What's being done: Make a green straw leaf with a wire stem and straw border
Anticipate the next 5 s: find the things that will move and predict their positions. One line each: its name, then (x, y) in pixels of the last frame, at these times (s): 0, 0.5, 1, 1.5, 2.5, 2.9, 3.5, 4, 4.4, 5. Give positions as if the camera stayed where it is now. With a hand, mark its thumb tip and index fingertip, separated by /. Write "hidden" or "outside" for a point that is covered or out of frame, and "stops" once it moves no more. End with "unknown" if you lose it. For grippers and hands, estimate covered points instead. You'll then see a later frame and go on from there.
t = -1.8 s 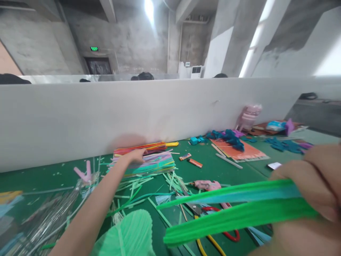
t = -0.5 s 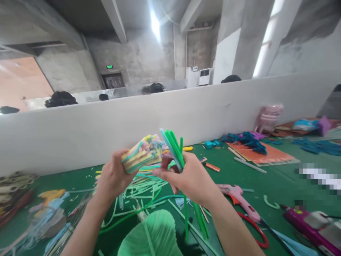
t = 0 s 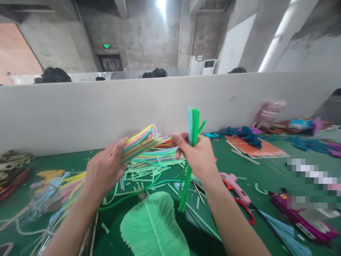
bunch of green pipe cleaners: (190, 158) (255, 155) (178, 221) (159, 200) (188, 188) (212, 185) (211, 194) (209, 193) (194, 179) (191, 174)
bundle of pastel pipe cleaners: (125, 153) (145, 141) (146, 149) (146, 149) (146, 149) (146, 149) (147, 149) (149, 148) (150, 152) (148, 152)
yellow pipe cleaner: hidden (179, 167) (107, 224) (117, 239) (123, 196) (152, 146) (157, 140) stops
small bunch of light blue pipe cleaners: (190, 135) (248, 158) (183, 244) (186, 226) (191, 196) (210, 188) (210, 199) (209, 198) (198, 188) hidden
left hand: (127, 159)/(126, 141) (151, 143)/(146, 128) (125, 215)/(121, 226) (125, 229)/outside (122, 202)/(115, 216) (141, 148)/(138, 151) (153, 147)/(152, 142) (157, 150)/(157, 143) (156, 154)/(161, 142) (155, 154)/(157, 148)
right hand: (169, 134)/(171, 144) (237, 121)/(239, 136) (145, 190)/(150, 196) (142, 201)/(144, 202) (163, 169)/(164, 170) (194, 153)/(191, 152) (194, 168)/(191, 171) (191, 171)/(188, 172) (177, 153)/(176, 151) (173, 152)/(172, 154)

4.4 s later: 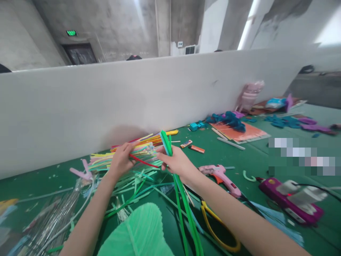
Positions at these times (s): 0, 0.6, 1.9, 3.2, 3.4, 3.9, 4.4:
bunch of green pipe cleaners: (178, 183) (176, 177) (177, 177) (180, 219) (178, 225) (176, 229) (170, 236)
bundle of pastel pipe cleaners: (128, 156) (125, 157) (122, 155) (120, 158) stops
yellow pipe cleaner: (140, 139) (138, 139) (136, 134) (116, 156) stops
small bunch of light blue pipe cleaners: (184, 193) hidden hidden (181, 232) (179, 238) (176, 243) (171, 248)
red pipe cleaner: (144, 162) (141, 167) (144, 153) hidden hidden hidden hidden
left hand: (135, 157)/(140, 142) (135, 158)/(136, 150) (136, 153)/(137, 140) (84, 197)/(75, 215) (124, 229)/(110, 237) (112, 231)/(120, 232) (108, 232)/(115, 233)
right hand: (157, 154)/(156, 152) (153, 153)/(153, 156) (152, 149)/(152, 153) (152, 172)/(152, 183) (148, 180)/(150, 191) (148, 186)/(150, 196) (140, 194)/(144, 205)

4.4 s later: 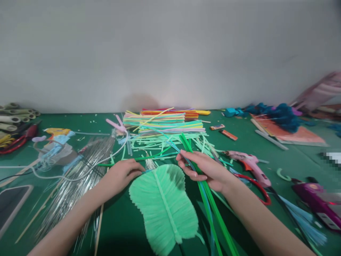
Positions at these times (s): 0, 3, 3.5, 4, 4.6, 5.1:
bunch of green pipe cleaners: (206, 188) (222, 144) outside outside (197, 180) (190, 183)
blue pipe cleaner: (125, 183) (168, 109) stops
light blue pipe cleaner: hidden (194, 122) (237, 108) (248, 89) (134, 189) (126, 192)
left hand: (142, 171)/(146, 174) (188, 128)/(190, 122) unknown
right hand: (179, 150)/(179, 161) (196, 123)/(199, 123) (282, 96)/(298, 97) (308, 68)/(333, 81) (156, 165)/(161, 164) (151, 172)/(156, 171)

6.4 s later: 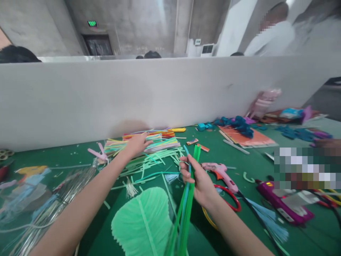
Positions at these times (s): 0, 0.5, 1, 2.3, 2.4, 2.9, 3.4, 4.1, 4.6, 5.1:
bunch of green pipe cleaners: (188, 199) (171, 229) (140, 227) (181, 231) (178, 221) stops
small bunch of light blue pipe cleaners: (185, 196) (157, 187) (143, 134) (140, 139) (140, 139) (140, 139) (140, 139) (140, 139) hidden hidden
mint green pipe cleaner leaf: (145, 224) (145, 224) (145, 224) (145, 224) (145, 224) (145, 224) (145, 224) (151, 219) (151, 159) (137, 178)
green pipe cleaner: hidden hidden hidden (105, 247) (99, 245) (99, 234) (105, 229) (108, 178) (114, 149) (107, 164)
green pipe cleaner: hidden hidden hidden (121, 244) (121, 244) (124, 244) (174, 220) hidden hidden hidden
left hand: (153, 142)/(152, 137) (169, 181)/(168, 195) (147, 137)/(146, 132) (121, 213)/(109, 228) (119, 210)/(107, 224) (112, 200)/(111, 203) (114, 205)/(118, 202) (101, 186)/(106, 186) (78, 160)/(96, 145) (66, 161)/(64, 176)
right hand: (185, 153)/(181, 159) (179, 160)/(170, 166) (152, 197)/(154, 202) (162, 185)/(166, 186) (164, 184)/(166, 176) (124, 213)/(131, 212) (155, 194)/(158, 189) (142, 177)/(143, 173) (166, 144)/(156, 141) (151, 164)/(145, 161)

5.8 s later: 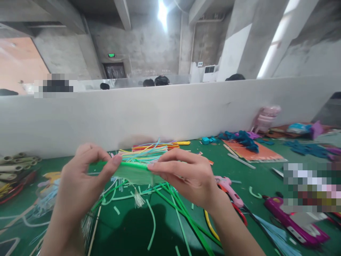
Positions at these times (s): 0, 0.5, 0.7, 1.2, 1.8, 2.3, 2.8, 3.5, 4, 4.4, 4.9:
mint green pipe cleaner leaf: (147, 174) (142, 176) (144, 174) (144, 173) (137, 162) (143, 213) (144, 204) (154, 200) (144, 200) (137, 201) (141, 206)
green pipe cleaner: (132, 164) (133, 166) (138, 162) (144, 160) (135, 143) (142, 165) (150, 162) (154, 161) (150, 163) (146, 168) (152, 177)
left hand: (117, 156)/(109, 166) (120, 156)/(111, 166) (125, 156)/(125, 154) (137, 162)/(142, 161) (126, 142)/(129, 146) (137, 164)/(138, 169) (148, 159)/(147, 161) (148, 158)/(143, 159) (148, 160)/(142, 164) (145, 163)/(139, 168) (153, 172)/(148, 175)
right hand: (159, 169)/(149, 171) (153, 174)/(148, 173) (157, 168)/(153, 170) (157, 168)/(149, 164) (146, 148)/(139, 142) (150, 176)/(142, 168) (154, 170)/(152, 167) (158, 165)/(160, 170) (153, 166)/(154, 171) (151, 172)/(147, 171) (153, 188)/(151, 182)

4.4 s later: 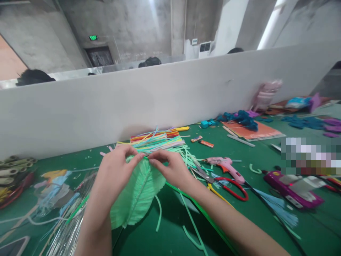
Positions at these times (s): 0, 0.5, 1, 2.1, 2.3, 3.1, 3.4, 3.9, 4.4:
mint green pipe cleaner leaf: (139, 192) (144, 195) (137, 198) (137, 197) (136, 197) (136, 199) (136, 199) (138, 199) (139, 199)
green pipe cleaner: (145, 157) (152, 165) (147, 161) (143, 161) (142, 162) (139, 163) stops
left hand: (143, 152)/(138, 158) (153, 161)/(149, 164) (144, 162)/(145, 162) (136, 164)/(136, 165) (135, 166)/(132, 167) (132, 169)/(130, 171) (130, 172)/(129, 174) (128, 172)/(126, 169) (128, 174)/(127, 174)
right hand: (150, 161)/(147, 160) (155, 177)/(152, 170) (154, 180)/(153, 173) stops

